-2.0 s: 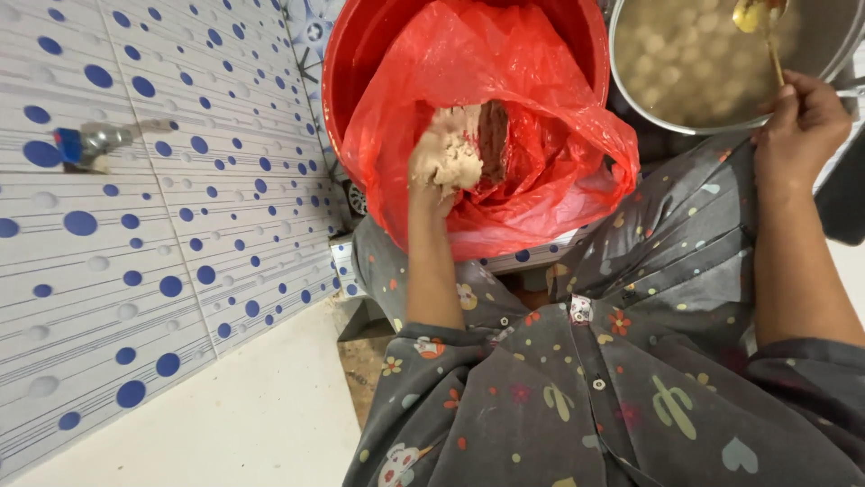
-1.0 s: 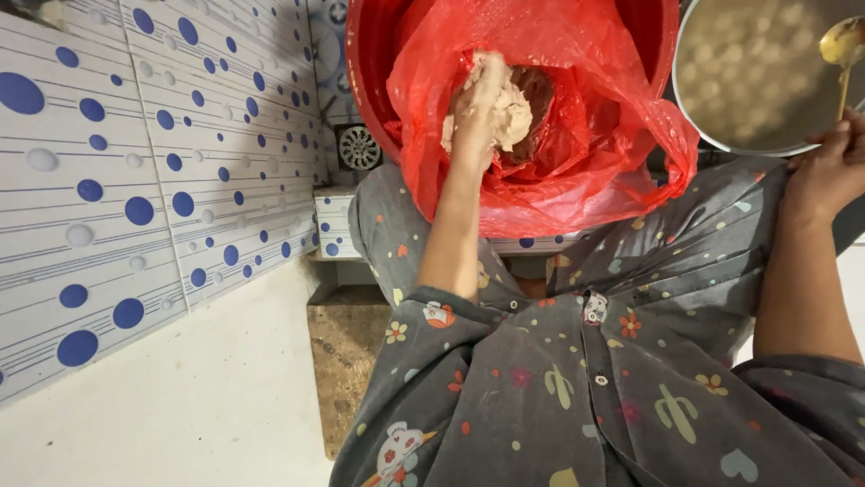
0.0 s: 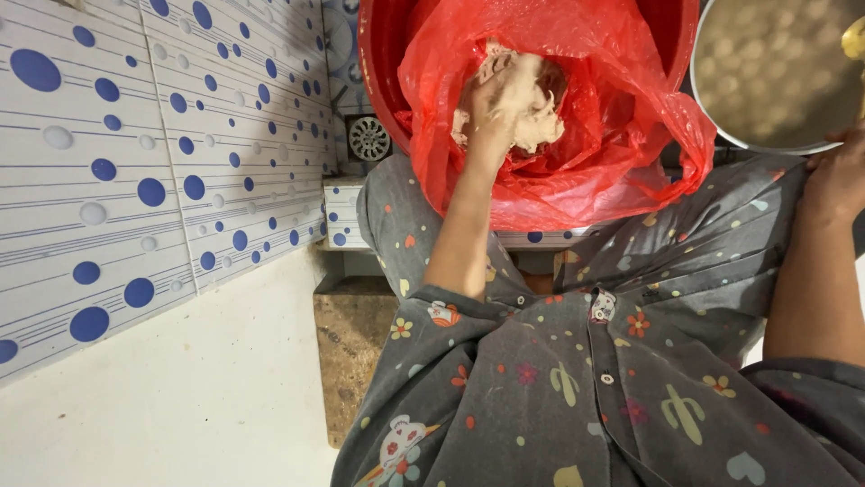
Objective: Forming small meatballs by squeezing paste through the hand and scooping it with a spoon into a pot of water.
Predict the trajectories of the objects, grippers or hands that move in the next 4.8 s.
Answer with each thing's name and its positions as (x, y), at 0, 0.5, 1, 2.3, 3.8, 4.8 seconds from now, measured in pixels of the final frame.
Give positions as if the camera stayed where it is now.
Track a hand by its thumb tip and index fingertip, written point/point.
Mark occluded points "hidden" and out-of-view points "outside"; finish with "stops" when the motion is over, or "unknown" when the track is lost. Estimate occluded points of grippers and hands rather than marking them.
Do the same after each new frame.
gold metal spoon: (858, 51) (853, 44) (851, 50) (842, 64) (581, 105) (845, 78)
handful of beige meat paste: (527, 108) (531, 111) (534, 94) (536, 91) (546, 110) (512, 98)
small beige meatball: hidden hidden hidden (528, 82) (546, 93) hidden
left hand: (526, 103)/(515, 84) (552, 95)/(539, 82) (553, 88)/(547, 62) (573, 90)/(555, 84) (574, 110)/(568, 98) (526, 96)/(515, 111)
right hand: (848, 138)/(835, 132) (846, 135)/(837, 132) (849, 137)/(838, 135) (843, 151)/(831, 150) (630, 151)/(616, 136) (864, 123)/(849, 117)

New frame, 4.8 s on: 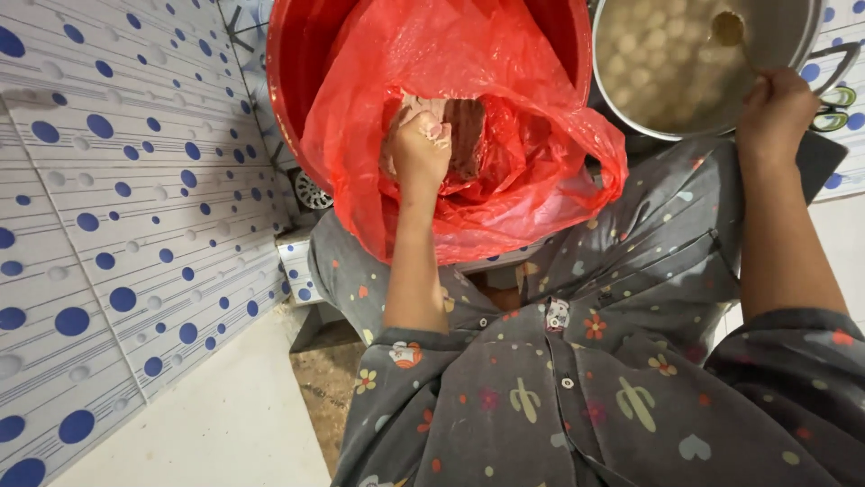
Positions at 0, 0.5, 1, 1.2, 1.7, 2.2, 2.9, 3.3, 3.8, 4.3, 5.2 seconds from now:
gold metal spoon: (741, 47) (555, 137) (476, 172) (463, 164) (444, 179) (476, 162) (531, 103) (536, 113) stops
handful of beige meat paste: (430, 129) (426, 141) (423, 130) (414, 127) (416, 139) (423, 129) (439, 141) stops
left hand: (443, 124)/(435, 140) (398, 128)/(407, 103) (446, 120)/(447, 103) (417, 114)/(433, 114) (393, 106)/(415, 97) (416, 114)/(426, 108) (472, 138)/(447, 138) (462, 139)/(452, 121) (466, 143)/(450, 147) (474, 148)/(460, 132) (478, 149)/(460, 123)
right hand: (768, 86)/(753, 83) (606, 181)/(597, 178) (513, 183)/(500, 186) (509, 182)/(495, 174) (519, 207)/(492, 192) (540, 188)/(512, 178) (591, 145)/(581, 136) (592, 152)/(583, 143) stops

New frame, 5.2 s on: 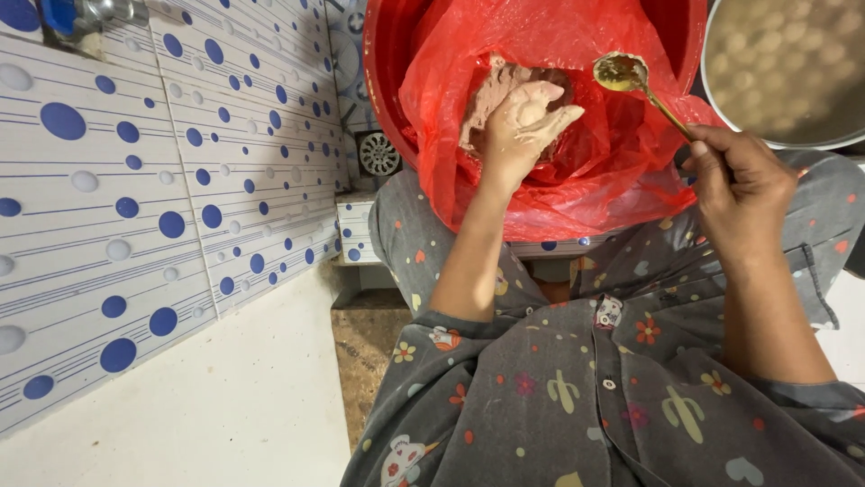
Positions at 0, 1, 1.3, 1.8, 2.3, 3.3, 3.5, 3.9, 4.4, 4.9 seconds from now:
gold metal spoon: (646, 92) (616, 106) (585, 105) (572, 126) (707, 97) (820, 66) (823, 77) (831, 106) (848, 93) (851, 94)
handful of beige meat paste: (535, 111) (538, 115) (538, 123) hidden hidden hidden hidden hidden hidden (527, 155)
small beige meatball: hidden hidden (538, 116) (544, 120) (682, 78) hidden hidden hidden hidden hidden
left hand: (571, 124)/(558, 94) (578, 123)/(562, 90) (580, 127)/(566, 106) (557, 133)/(554, 128) (532, 125)/(532, 133) (529, 108)/(515, 108) (515, 130)/(514, 137) (548, 180)/(540, 145) (539, 170)/(531, 140) (535, 176)/(533, 151)
right hand: (700, 142)/(693, 131) (673, 158)/(665, 145) (647, 159)/(632, 142) (620, 172)/(611, 158) (763, 158)/(761, 151) (848, 122)/(839, 102) unknown

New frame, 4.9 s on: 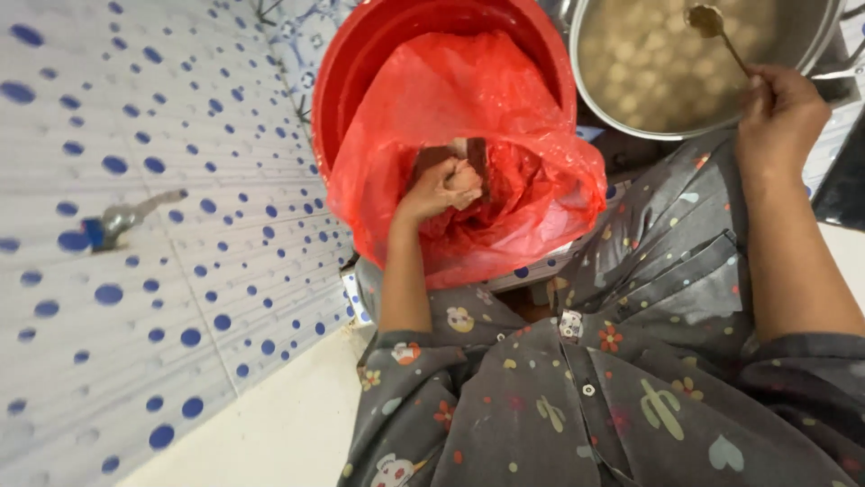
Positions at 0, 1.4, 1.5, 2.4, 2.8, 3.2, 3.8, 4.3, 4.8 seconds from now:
gold metal spoon: (723, 37) (704, 45) (693, 49) (689, 45) (695, 40) (706, 37) (718, 34) (721, 35) (671, 18)
handful of beige meat paste: (462, 177) (439, 242) (440, 241) (454, 263) (449, 207) (420, 196) (423, 182) (444, 178) (441, 178)
left hand: (474, 193)/(469, 172) (442, 220)/(434, 194) (455, 223)/(440, 200) (473, 248)/(461, 234) (459, 180)/(439, 192) (429, 165)/(424, 181) (423, 159)/(429, 156) (457, 164)/(442, 152) (449, 161)/(441, 147)
right hand: (761, 81)/(748, 63) (742, 84)/(730, 78) (737, 85)/(724, 80) (734, 78)/(721, 77) (739, 75)/(727, 69) (750, 74)/(736, 63) (762, 81)/(751, 71) (764, 78)/(747, 68) (722, 77)/(716, 84)

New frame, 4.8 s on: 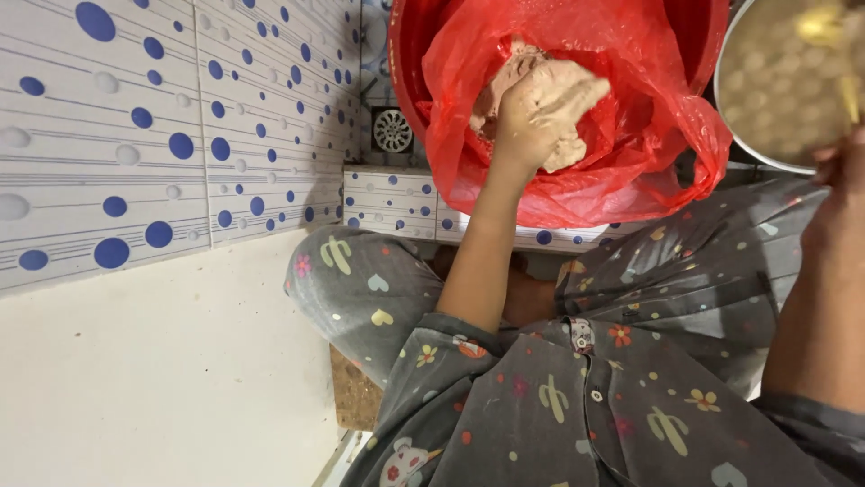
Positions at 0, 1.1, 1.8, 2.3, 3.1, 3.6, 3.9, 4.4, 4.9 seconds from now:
gold metal spoon: (838, 57) (657, 73) (595, 95) (715, 91) (653, 133) (616, 158) (622, 152) (863, 70) (774, 99)
handful of beige meat paste: (564, 108) (566, 112) (561, 121) (549, 113) (541, 122) (549, 111) (551, 78) (524, 110) (519, 111)
small beige meatball: hidden (557, 95) (555, 91) (687, 62) hidden hidden hidden hidden hidden
left hand: (588, 93)/(584, 74) (595, 107)/(587, 73) (592, 108)/(582, 98) (567, 101)/(550, 116) (554, 105)/(541, 83) (545, 78)/(541, 57) (615, 103)/(600, 81) (544, 86)/(531, 76) (507, 79)/(518, 93)
right hand: (853, 135)/(833, 141) (728, 132)/(715, 117) (656, 146)/(642, 131) (773, 137)/(773, 136) outside (661, 182)/(647, 174) (655, 175)/(639, 164) outside (814, 125)/(802, 114)

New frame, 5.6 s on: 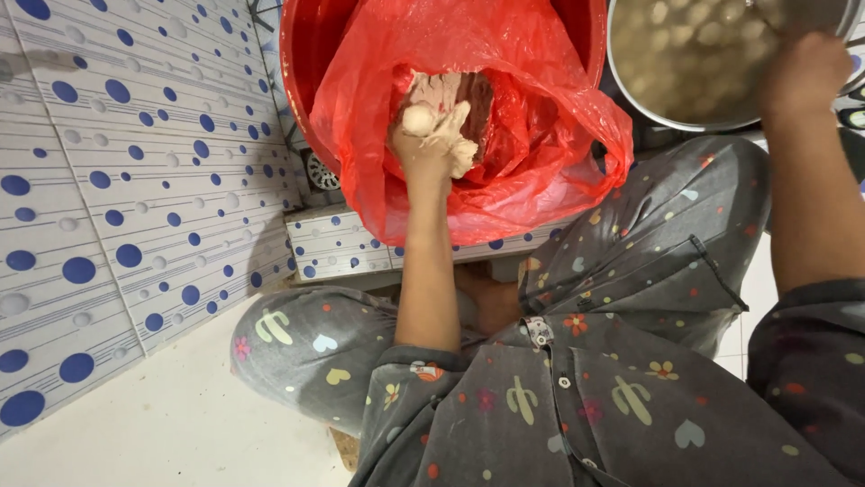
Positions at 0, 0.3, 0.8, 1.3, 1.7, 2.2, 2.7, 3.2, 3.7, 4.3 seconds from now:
gold metal spoon: (764, 19) (718, 47) (757, 4) (736, 39) (744, 26) (740, 28) (502, 155) (459, 190) (527, 171) (558, 134)
handful of beige meat paste: (441, 133) (437, 126) (441, 121) (445, 122) (438, 115) (441, 121) (414, 117) (416, 118) (438, 111) (443, 119)
left hand: (460, 112)/(437, 110) (412, 104)/(424, 96) (463, 106)/(433, 85) (452, 92)/(443, 93) (461, 102)/(433, 79) (445, 87)/(445, 79) (430, 98)/(410, 76) (426, 84)/(398, 119) (457, 96)/(439, 79) (437, 85)/(459, 85)
right hand: (782, 61)/(787, 52) (738, 90)/(740, 72) (805, 80)/(791, 45) (767, 96)/(758, 76) (762, 92)/(749, 70) (764, 85)/(752, 72) (562, 184)/(526, 158) (512, 215)/(478, 191) (579, 197)/(566, 184) (614, 166)/(604, 155)

